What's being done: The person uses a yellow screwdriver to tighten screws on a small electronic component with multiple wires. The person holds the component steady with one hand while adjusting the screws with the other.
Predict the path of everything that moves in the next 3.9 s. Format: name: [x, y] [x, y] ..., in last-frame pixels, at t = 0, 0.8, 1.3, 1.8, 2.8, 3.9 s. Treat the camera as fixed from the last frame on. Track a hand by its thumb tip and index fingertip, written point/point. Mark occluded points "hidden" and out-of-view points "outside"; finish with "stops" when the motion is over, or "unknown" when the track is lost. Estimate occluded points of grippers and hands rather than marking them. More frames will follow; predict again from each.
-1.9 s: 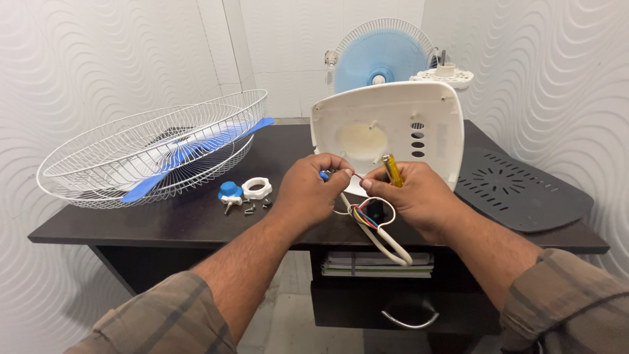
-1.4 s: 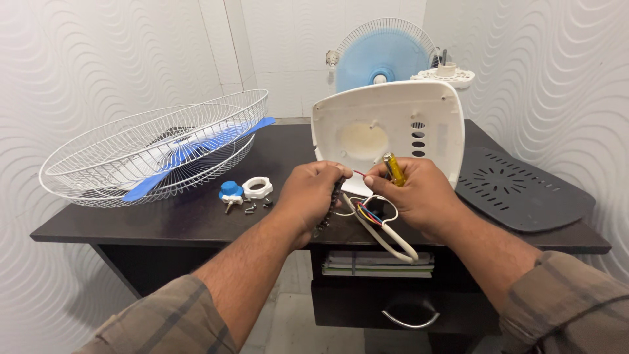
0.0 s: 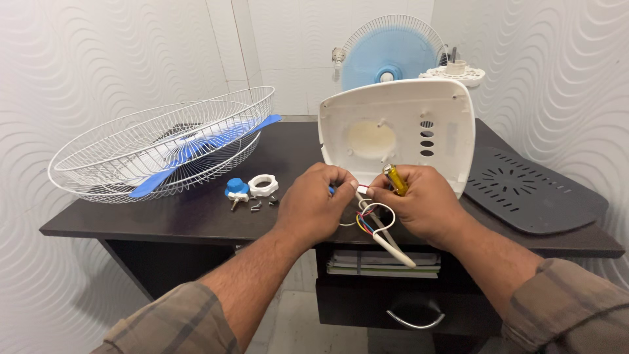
wired switch assembly with blue buttons: [334, 192] [334, 188] [340, 207] [336, 192] [346, 188] [348, 192]
left hand: [353, 184]/[350, 188] [356, 181]/[354, 175] [344, 179]/[351, 177] [339, 180]/[344, 165] [346, 168]/[344, 150] [346, 170]/[338, 168]
right hand: [370, 192]/[371, 198] [372, 187]/[370, 195] [370, 189]/[368, 194] [375, 181]/[373, 180] [369, 193]/[368, 196] [364, 191]/[363, 196]

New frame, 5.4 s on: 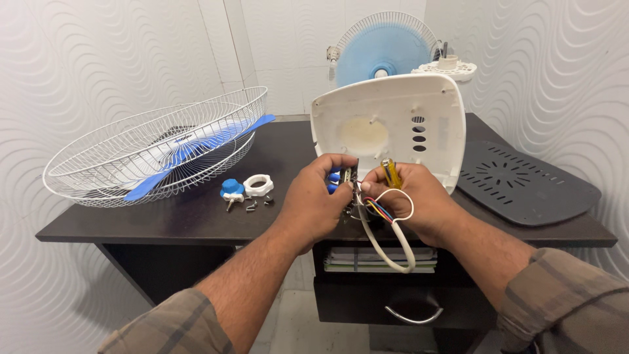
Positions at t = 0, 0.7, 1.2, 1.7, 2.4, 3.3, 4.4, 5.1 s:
yellow screwdriver: [392, 176] [390, 174] [387, 175] [386, 176] [386, 176] [387, 173] [416, 178] [416, 171]
left hand: [351, 186]/[353, 164] [348, 177]/[348, 165] [351, 179]/[345, 166] [353, 179]/[346, 167] [356, 176]/[347, 166] [347, 176]/[344, 164] [341, 180]/[338, 164] [341, 178]/[336, 162]
right hand: [362, 186]/[365, 192] [360, 182]/[362, 188] [360, 185]/[361, 191] [358, 185]/[361, 193] [358, 185]/[360, 189] [361, 184]/[360, 188] [392, 176]/[391, 160] [387, 165]/[382, 164]

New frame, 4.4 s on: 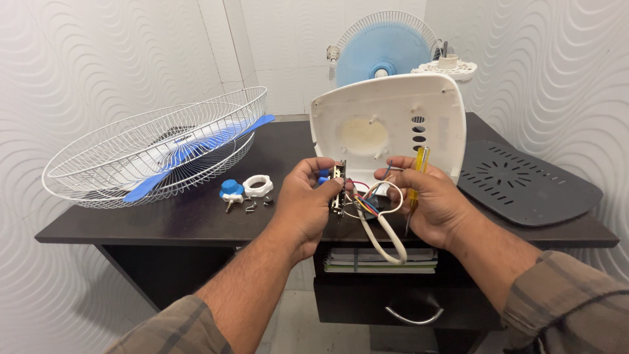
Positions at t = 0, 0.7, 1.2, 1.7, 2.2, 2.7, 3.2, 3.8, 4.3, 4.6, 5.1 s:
yellow screwdriver: [416, 179] [416, 172] [399, 168] [392, 169] [392, 170] [390, 170] [390, 170] [393, 169] [378, 185] [365, 204] [366, 203]
wired switch assembly with blue buttons: [338, 188] [338, 187] [341, 184] [344, 182] [342, 184] [344, 184] [346, 185] [339, 186] [325, 191] stops
left hand: [340, 181]/[337, 165] [341, 179]/[335, 163] [337, 175]/[332, 161] [339, 171]/[333, 158] [340, 176]/[332, 162] [339, 173]/[333, 160] [338, 173]/[334, 162] [339, 178]/[331, 163] [331, 199]/[325, 184] [330, 197]/[323, 183] [328, 193]/[315, 176]
right hand: [391, 176]/[391, 161] [386, 166]/[382, 164] [365, 178]/[363, 178] [359, 183]/[358, 183] [361, 182]/[358, 183] [358, 184]/[356, 182] [358, 184]/[357, 183] [360, 178]/[362, 178] [357, 195]/[360, 194] [351, 213]/[353, 204] [349, 213]/[353, 203]

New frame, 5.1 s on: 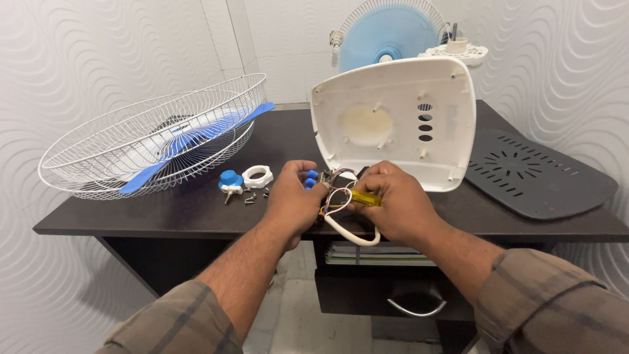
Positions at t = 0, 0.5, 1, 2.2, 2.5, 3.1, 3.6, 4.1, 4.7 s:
yellow screwdriver: [366, 198] [367, 195] [369, 188] [379, 177] [375, 177] [374, 179] stops
wired switch assembly with blue buttons: [321, 188] [323, 191] [327, 191] [328, 181] [326, 187] [332, 178] stops
left hand: [327, 187]/[314, 169] [323, 183]/[318, 168] [326, 185]/[317, 172] [345, 172]/[340, 165] [350, 183]/[350, 178] [342, 184]/[348, 178] [343, 184]/[348, 187] [337, 181]/[345, 184] [341, 182]/[342, 187]
right hand: [348, 207]/[353, 197] [350, 206]/[353, 198] [353, 196]/[354, 194] [360, 185]/[360, 179] [358, 191]/[356, 185] [357, 195]/[354, 191] [354, 193]/[349, 193] stops

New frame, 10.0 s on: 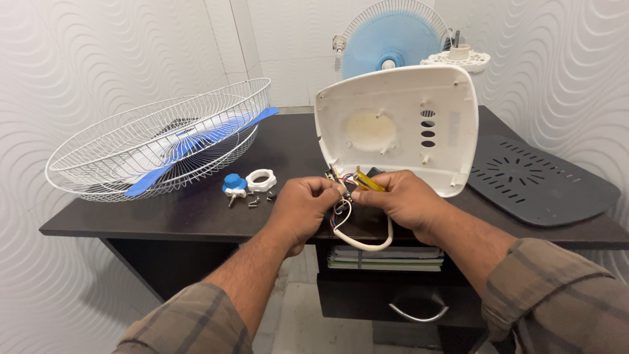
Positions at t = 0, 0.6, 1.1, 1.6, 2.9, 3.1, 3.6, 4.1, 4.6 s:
left hand: [342, 189]/[344, 196] [341, 193]/[345, 197] [341, 191]/[342, 200] [338, 188]/[342, 196] [339, 192]/[343, 195] [336, 192]/[341, 197] [318, 183]/[301, 171] [330, 191]/[324, 193] [329, 196]/[314, 183]
right hand: [354, 196]/[352, 201] [353, 202]/[352, 204] [354, 203]/[352, 204] [356, 197]/[352, 201] [353, 197]/[353, 202] [353, 201]/[354, 203] [357, 196]/[354, 197] [359, 193]/[355, 193] [361, 191]/[354, 186]

